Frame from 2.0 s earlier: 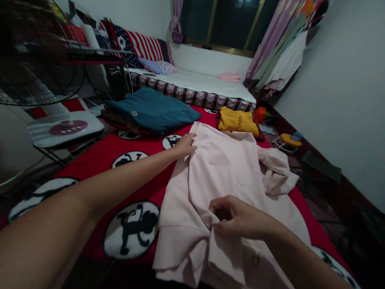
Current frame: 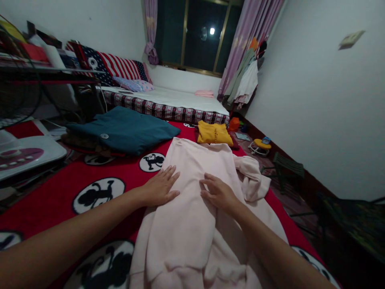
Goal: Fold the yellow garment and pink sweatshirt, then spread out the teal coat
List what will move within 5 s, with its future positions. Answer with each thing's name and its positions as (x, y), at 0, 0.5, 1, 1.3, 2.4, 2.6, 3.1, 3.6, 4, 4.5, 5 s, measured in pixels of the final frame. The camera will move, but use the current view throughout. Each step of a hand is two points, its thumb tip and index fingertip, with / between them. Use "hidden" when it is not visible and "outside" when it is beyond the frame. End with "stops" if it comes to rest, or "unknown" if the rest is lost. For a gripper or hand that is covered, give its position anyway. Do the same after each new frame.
pink sweatshirt: (202, 213) (204, 209) (205, 215) (200, 215) (204, 217) (203, 220) (207, 221) (188, 213) (187, 202) (196, 190) (197, 188)
left hand: (178, 192)/(180, 175) (181, 177)/(184, 168) (181, 181)/(188, 178) (181, 186)/(186, 184) (165, 169)/(176, 165) (162, 170)/(173, 168) (155, 151)/(168, 151) (132, 151)/(145, 153) (189, 162)/(195, 153) (198, 155)/(197, 147) (199, 156)/(201, 157)
right hand: (202, 189)/(200, 179) (247, 177)/(253, 173) (236, 119)/(228, 127) (220, 176)/(217, 172) (278, 236)/(279, 239) (269, 239)/(263, 231) (274, 211)/(257, 201) (204, 223)/(199, 213) (186, 224)/(182, 203) (227, 170)/(226, 166) (221, 147)/(213, 147)

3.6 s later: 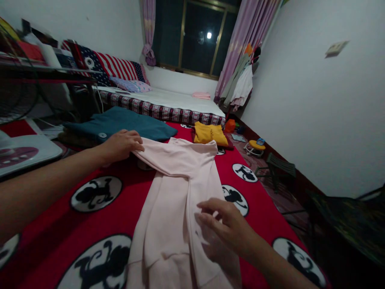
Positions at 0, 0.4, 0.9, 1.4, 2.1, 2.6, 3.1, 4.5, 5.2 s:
pink sweatshirt: (183, 209) (184, 199) (192, 188) (193, 187) (191, 187) (190, 187) (193, 188) (189, 194) (183, 211)
left hand: (129, 150)/(142, 152) (186, 161)/(191, 152) (194, 155)/(193, 147) (195, 155)/(197, 157) (186, 145)/(181, 149) (165, 145)/(166, 144) (194, 155)/(194, 155) (195, 159)/(197, 155) (189, 178)/(193, 169)
right hand: (198, 216)/(195, 208) (182, 219)/(178, 199) (222, 168)/(220, 164) (216, 147)/(208, 147) (208, 146)/(210, 141) (215, 146)/(217, 145) (212, 155)/(214, 157) (198, 162)/(199, 155) (218, 193)/(214, 189)

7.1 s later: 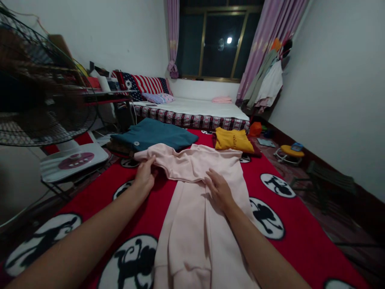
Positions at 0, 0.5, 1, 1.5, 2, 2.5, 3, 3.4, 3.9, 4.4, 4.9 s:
pink sweatshirt: (202, 209) (211, 209) (213, 210) (214, 204) (213, 198) (212, 195) (212, 197) (212, 204) (212, 212) (214, 210) (212, 215)
left hand: (158, 154)/(155, 156) (215, 243)/(217, 239) (213, 231)/(208, 244) (229, 193)/(230, 185) (230, 200)/(229, 199) (236, 202)/(234, 202) (239, 207)/(243, 205) (236, 204)/(241, 202) (211, 172)/(218, 165) (222, 196)/(224, 182) (222, 195)/(224, 181)
right hand: (205, 178)/(204, 173) (243, 170)/(232, 171) (227, 217)/(219, 205) (235, 180)/(232, 180) (231, 160)/(231, 157) (225, 148)/(225, 155) (231, 153)/(230, 156) (227, 166)/(232, 158) (226, 191)/(225, 180) (231, 190)/(229, 187) (222, 173)/(220, 164)

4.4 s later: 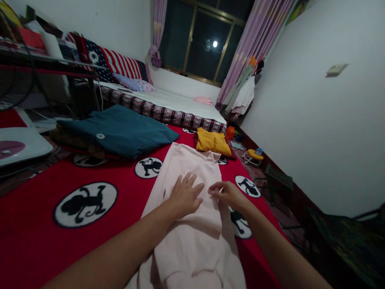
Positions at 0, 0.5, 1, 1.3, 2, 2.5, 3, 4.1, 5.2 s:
pink sweatshirt: (192, 215) (189, 220) (187, 232) (188, 235) (190, 226) (192, 224) (196, 175) (191, 193) (189, 191)
left hand: (201, 200)/(203, 185) (201, 199)/(204, 184) (201, 201)/(204, 185) (194, 207)/(201, 189) (134, 247)/(160, 239) (148, 266)/(164, 272) (177, 165)/(171, 160) (182, 165)/(185, 161) (183, 172)/(179, 160)
right hand: (210, 194)/(208, 190) (201, 175)/(200, 165) outside (220, 264)/(207, 254) (240, 257)/(221, 247) outside/(208, 274) (222, 178)/(222, 173) (208, 166)/(206, 160) (206, 172)/(211, 164)

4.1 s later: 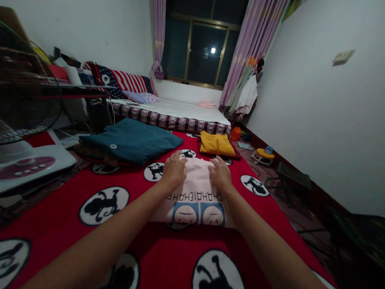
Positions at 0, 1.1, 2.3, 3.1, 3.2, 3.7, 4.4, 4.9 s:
left hand: (186, 167)/(188, 162) (187, 173)/(183, 162) (208, 198)/(202, 200) (207, 186)/(205, 169) (205, 185)/(207, 167) (207, 185)/(211, 175) (206, 186)/(211, 177) (200, 175)/(199, 163)
right hand: (211, 166)/(209, 160) (210, 172)/(215, 165) (207, 192)/(203, 189) (220, 168)/(216, 166) (215, 172)/(210, 169) (225, 174)/(218, 170) (218, 166)/(220, 165) (209, 167)/(213, 165)

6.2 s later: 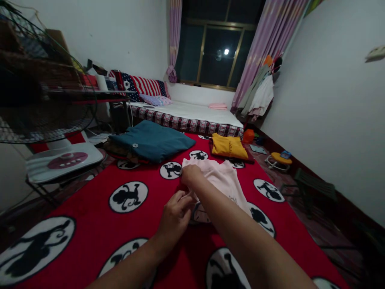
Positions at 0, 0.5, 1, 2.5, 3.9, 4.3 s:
pink sweatshirt: (217, 190) (217, 170) hidden (224, 198) stops
left hand: (189, 206)/(198, 202) (214, 182)/(221, 190) (281, 278)/(288, 259) (201, 187)/(200, 175) (199, 190)/(192, 174) (196, 196)/(190, 182)
right hand: (177, 176)/(182, 172) (215, 142)/(212, 146) unknown

